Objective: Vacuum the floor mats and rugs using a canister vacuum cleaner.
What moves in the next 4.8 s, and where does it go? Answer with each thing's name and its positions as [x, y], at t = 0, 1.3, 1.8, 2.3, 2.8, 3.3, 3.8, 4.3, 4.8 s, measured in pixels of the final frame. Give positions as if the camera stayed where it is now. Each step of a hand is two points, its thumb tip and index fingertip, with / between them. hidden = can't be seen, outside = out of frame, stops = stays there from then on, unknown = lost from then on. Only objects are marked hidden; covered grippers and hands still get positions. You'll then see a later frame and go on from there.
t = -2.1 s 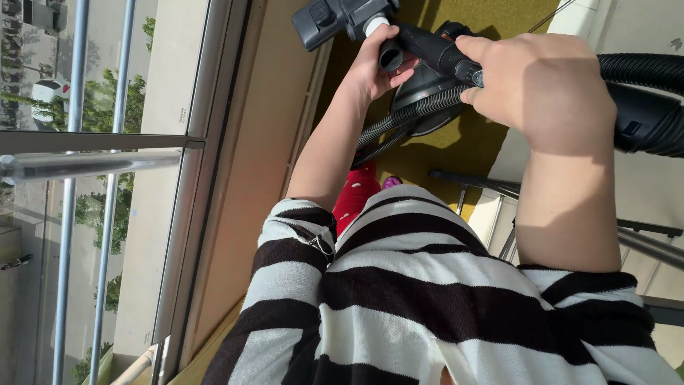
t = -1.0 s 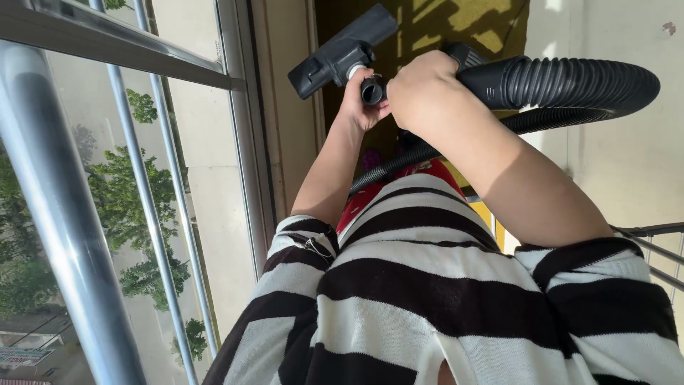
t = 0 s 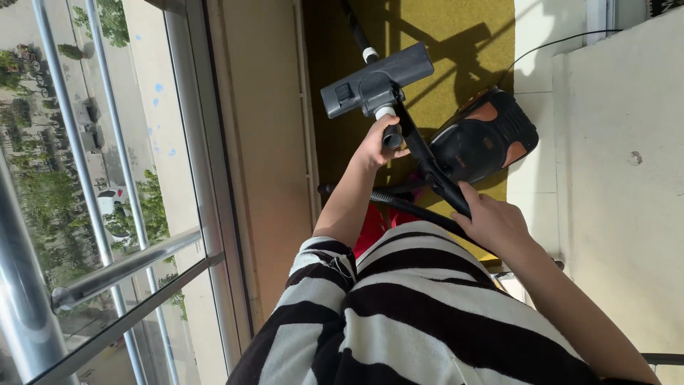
grey vacuum floor nozzle: [376, 83] [315, 97] [323, 116] [324, 119] [325, 103] [328, 101] [336, 107] [321, 116] [315, 115]
black vacuum wand with hose: [411, 137] [368, 7] outside outside outside [413, 12] [405, 28] [385, 18] outside
left hand: [396, 118]/[397, 122] [333, 116]/[337, 127] [334, 134]/[338, 147] [336, 140]/[337, 151] [337, 128]/[344, 139] [341, 126]/[345, 134] [347, 137]/[350, 144] [334, 143]/[338, 150] [328, 144]/[331, 150]
right hand: [454, 215]/[462, 183] [401, 90]/[404, 63] [386, 73]/[386, 49] [415, 87]/[424, 64] [421, 69]/[439, 50] [432, 119]/[440, 106] [419, 132]/[431, 106] [401, 117]/[415, 91] [421, 79]/[441, 53]

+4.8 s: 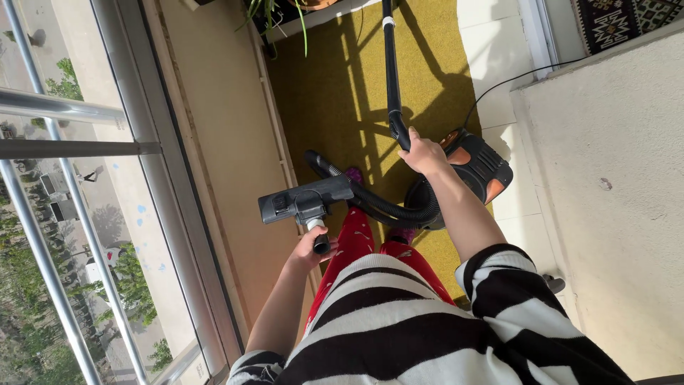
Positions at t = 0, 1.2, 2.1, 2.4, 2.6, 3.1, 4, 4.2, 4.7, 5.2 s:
grey vacuum floor nozzle: [306, 201] [296, 183] [429, 148] [488, 160] [513, 173] [446, 99] outside outside outside outside
black vacuum wand with hose: [391, 70] [386, 103] [460, 219] [500, 243] [519, 230] [483, 235] [449, 183] [431, 199] [423, 193] [417, 202]
left hand: [324, 229]/[327, 230] [316, 208]/[323, 211] [461, 189]/[458, 189] [506, 213]/[504, 217] [511, 222]/[510, 224] [467, 143]/[458, 144] outside outside outside [303, 6]/[308, 14]
right hand: [402, 155]/[416, 127] [403, 214]/[410, 182] [464, 287]/[479, 255] [483, 255]/[521, 228] [497, 249]/[517, 220] [492, 323]/[492, 275] [476, 288]/[476, 303] [474, 294]/[478, 307] [473, 276]/[478, 289] [461, 284]/[469, 295]

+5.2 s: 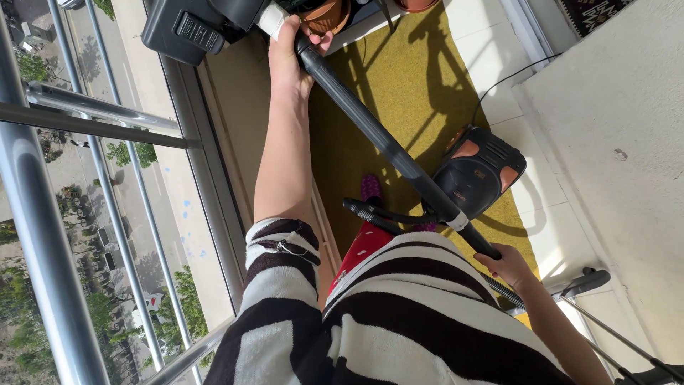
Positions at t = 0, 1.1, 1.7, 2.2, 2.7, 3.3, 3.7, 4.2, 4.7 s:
grey vacuum floor nozzle: [203, 21] [405, 68] [402, 34] outside outside outside outside outside outside
black vacuum wand with hose: [422, 184] [446, 171] [440, 117] [509, 22] outside outside outside outside outside
left hand: [292, 15]/[297, 22] [446, 149]/[432, 147] [446, 126]/[452, 110] [502, 48]/[519, 21] outside outside outside outside outside
right hand: [475, 255]/[485, 268] [452, 196]/[459, 177] [464, 132]/[461, 118] [538, 23]/[521, 26] outside outside outside outside outside

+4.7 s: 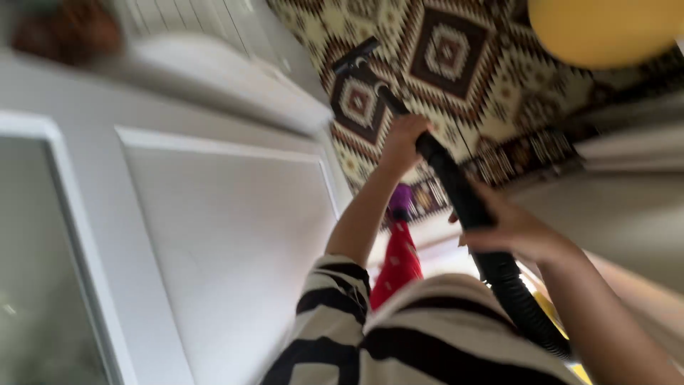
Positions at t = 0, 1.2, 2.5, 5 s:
grey vacuum floor nozzle: [356, 58] [424, 183] [544, 181] [384, 297]
black vacuum wand with hose: [425, 144] [497, 264] [568, 279] [362, 239]
left hand: [427, 135]/[427, 128] [498, 251]/[497, 244] [553, 269]/[567, 253] [377, 238]/[367, 231]
right hand: [462, 237]/[456, 187] [562, 384]/[571, 344] outside/[628, 346] [440, 278]/[443, 258]

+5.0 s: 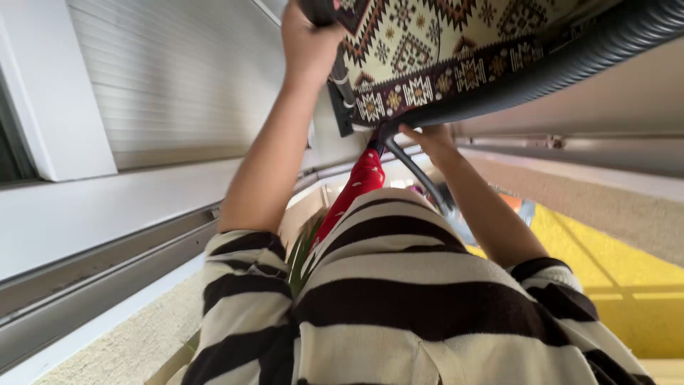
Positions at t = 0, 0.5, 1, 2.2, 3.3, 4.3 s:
grey vacuum floor nozzle: [341, 107] hidden hidden outside outside outside
black vacuum wand with hose: [326, 27] hidden hidden outside outside outside
black and orange canister vacuum: [492, 214] [437, 170] [427, 159] [467, 130] outside outside
right hand: [400, 135]/[406, 118] [388, 108]/[394, 101] [395, 88]/[405, 82] [355, 58]/[361, 77] outside outside

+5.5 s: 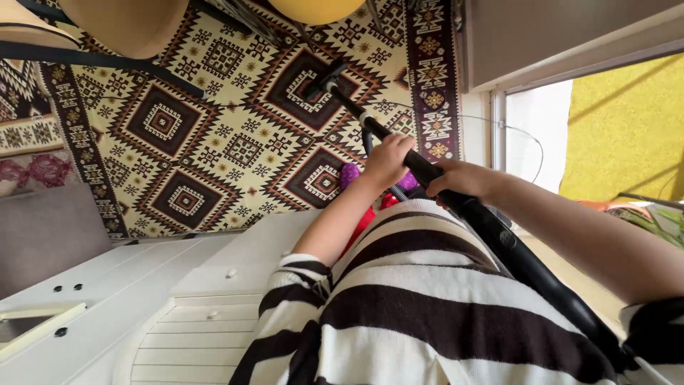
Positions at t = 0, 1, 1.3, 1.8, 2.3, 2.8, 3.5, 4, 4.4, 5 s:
grey vacuum floor nozzle: [325, 80] [335, 78] [294, 73] [203, 100] [233, 142] [199, 158] hidden hidden hidden hidden
black vacuum wand with hose: [415, 163] [478, 203] [440, 176] [418, 154] [437, 149] [443, 146] [355, 152] [315, 92] [282, 73] [281, 86]
left hand: [412, 157]/[413, 147] [485, 205]/[489, 181] [332, 137]/[341, 104] [322, 140]/[322, 128] [305, 152]/[305, 142] [276, 150]/[273, 141] [296, 134]/[281, 111] [326, 94]/[319, 77] [294, 69]/[293, 56] [296, 85]/[292, 71]
right hand: [429, 191]/[430, 186] [463, 156]/[452, 179] [462, 203]/[452, 200] [449, 183]/[456, 176] [498, 163]/[495, 152] [498, 161]/[503, 153] [421, 184]/[405, 186] [317, 115]/[323, 110] [279, 104]/[283, 94] [277, 117]/[282, 105]

